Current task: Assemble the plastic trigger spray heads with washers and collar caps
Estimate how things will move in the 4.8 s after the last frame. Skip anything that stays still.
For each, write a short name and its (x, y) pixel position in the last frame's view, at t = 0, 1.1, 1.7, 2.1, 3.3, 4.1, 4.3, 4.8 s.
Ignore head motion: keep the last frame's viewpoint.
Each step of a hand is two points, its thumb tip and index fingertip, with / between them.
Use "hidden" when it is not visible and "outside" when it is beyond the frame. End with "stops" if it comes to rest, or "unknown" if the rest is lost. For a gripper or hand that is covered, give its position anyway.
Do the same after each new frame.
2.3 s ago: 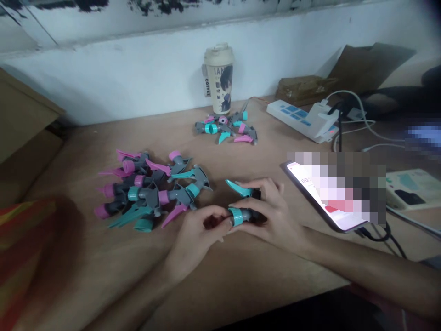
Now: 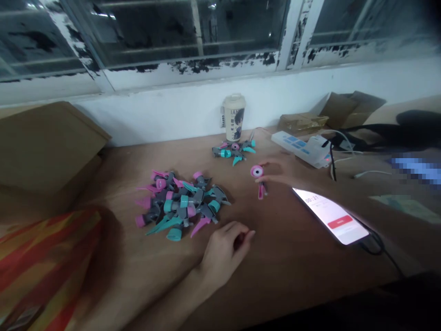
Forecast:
pink and gray spray head: (260, 181) (258, 235) (267, 171) hidden hidden (263, 176) (269, 181) (279, 177)
teal and gray spray head: (248, 145) (248, 145) (248, 145) (248, 145) (248, 145) (250, 156) (251, 159) (252, 154)
teal and gray spray head: (234, 155) (234, 155) (234, 155) (234, 155) (228, 165) (250, 182) (256, 189) (262, 191)
pink and gray spray head: (232, 145) (232, 145) (232, 145) (232, 145) hidden (244, 170) (251, 175) (252, 175)
left hand: (252, 236)/(250, 246) (249, 227)/(250, 224) (248, 233)/(250, 238) (246, 235)/(248, 242) (249, 232)/(250, 240) (253, 173)/(234, 164) (260, 180)/(241, 168) (263, 193)/(255, 179)
right hand: (256, 173)/(257, 166) (252, 233)/(247, 219) (256, 167)/(257, 163) unknown

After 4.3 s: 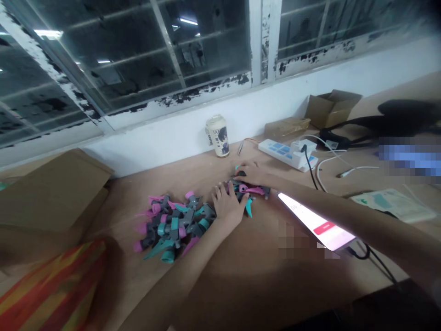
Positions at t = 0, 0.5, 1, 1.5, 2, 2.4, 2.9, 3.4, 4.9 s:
teal and gray spray head: (240, 172) (236, 170) (258, 250) (240, 244) (249, 242) (253, 245) (252, 244) (251, 241) (244, 254)
left hand: (246, 193)/(229, 183) (243, 208)/(236, 195) (253, 247)/(247, 235) (240, 242)/(238, 240) (241, 247)/(240, 253) (245, 249)/(239, 257) (243, 249)/(237, 259) (236, 251)/(236, 252) (236, 239)/(233, 253)
right hand: (236, 177)/(235, 172) (234, 165)/(234, 164) (250, 242)/(248, 236) (240, 263)/(234, 236) unknown

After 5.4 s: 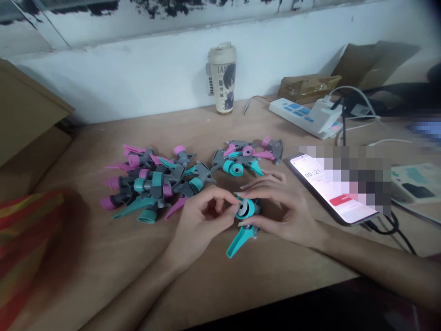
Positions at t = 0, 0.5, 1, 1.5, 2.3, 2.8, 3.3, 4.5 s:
left hand: (237, 207)/(239, 208) (239, 211)/(239, 206) (241, 210)/(240, 213) (241, 213)/(239, 213) (242, 212)/(242, 211) (243, 213)/(241, 211) (241, 217)/(241, 213) (242, 215)/(246, 216)

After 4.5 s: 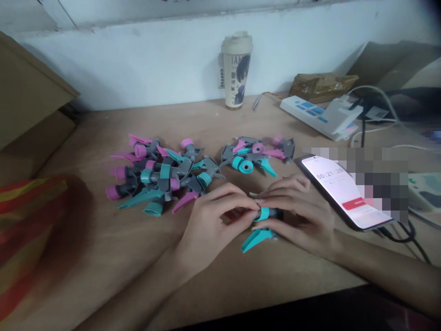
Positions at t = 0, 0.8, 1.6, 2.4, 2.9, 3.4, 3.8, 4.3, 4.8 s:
teal and gray spray head: (266, 222) (268, 220) (274, 209) (263, 208) (263, 211) (264, 215) (269, 214) (267, 217) (234, 208)
small white washer: hidden hidden (253, 207) (261, 200) (260, 204) (260, 209) (262, 208) hidden hidden
left hand: (255, 213)/(260, 214) (252, 211)/(252, 214) (250, 210)/(258, 212) (254, 217)/(260, 208) (255, 223)/(259, 201) (250, 210)/(257, 204) (254, 208)/(260, 207) (252, 211)/(252, 218) (207, 209)/(212, 207)
right hand: (258, 225)/(255, 206) (258, 221)/(258, 205) (261, 207)/(273, 192) (262, 212)/(288, 207) (260, 219)/(286, 210) (259, 225)/(281, 210) (260, 223)/(286, 212) (257, 226)/(280, 217) (218, 207)/(231, 188)

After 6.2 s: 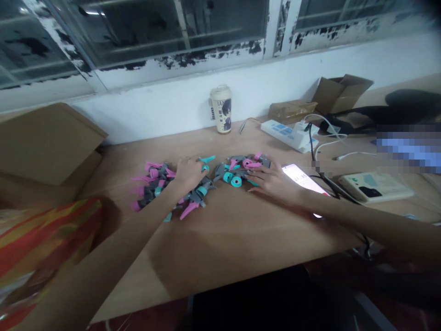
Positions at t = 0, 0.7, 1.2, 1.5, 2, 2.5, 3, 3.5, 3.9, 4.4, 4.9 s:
teal and gray spray head: (245, 178) (260, 178) (258, 200) (239, 204) (248, 215) (247, 217) (244, 212) (245, 206) (253, 194) (246, 203) (246, 203)
teal and gray spray head: (223, 172) (235, 172) (240, 171) stops
small white washer: hidden hidden hidden hidden hidden hidden hidden hidden (222, 193) (240, 204) (240, 205)
left hand: (209, 169)/(206, 167) (238, 184)/(249, 173) (256, 213)/(253, 192) (243, 205)/(240, 205) (241, 220)/(243, 217) (237, 222)/(240, 221) (233, 220)/(240, 216) (230, 213)/(233, 214) (220, 198)/(221, 201) (234, 206)/(234, 209) (235, 205)/(237, 204)
right hand: (250, 190)/(244, 180) (270, 184)/(256, 174) (270, 195)/(260, 189) (241, 220)/(235, 197) (243, 219)/(240, 210) (244, 220)/(236, 211) (241, 215)/(232, 208) (243, 207)/(233, 202) (246, 201)/(245, 192) (242, 212)/(239, 197) (242, 212)/(239, 198)

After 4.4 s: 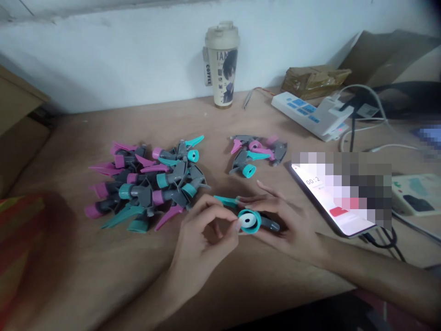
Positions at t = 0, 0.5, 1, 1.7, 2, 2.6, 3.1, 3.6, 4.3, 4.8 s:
teal and gray spray head: (256, 219) (257, 220) (258, 221) (256, 224) (258, 210) (156, 185) stops
teal and gray spray head: (244, 163) (244, 163) (244, 163) (244, 163) (244, 163) (244, 163) (243, 163) (250, 225) (245, 212) (248, 224)
small white washer: (247, 221) (248, 223) (249, 223) (250, 212) (250, 207) hidden hidden hidden hidden hidden
left hand: (237, 223)/(238, 228) (238, 221)/(243, 221) (242, 225)/(246, 223) (239, 228)/(245, 226) (232, 228)/(243, 225) (239, 235)/(246, 236) (236, 229)/(244, 232) (235, 233)/(241, 216) (238, 230)/(243, 219) (244, 229)/(244, 235)
right hand: (248, 230)/(247, 211) (249, 231)/(246, 213) (250, 228)/(246, 216) (248, 228)/(245, 218) (249, 216)/(249, 201) (164, 207)/(166, 168) (243, 184)/(245, 165) (249, 240)/(245, 221) (257, 216)/(240, 195) (235, 245)/(224, 214)

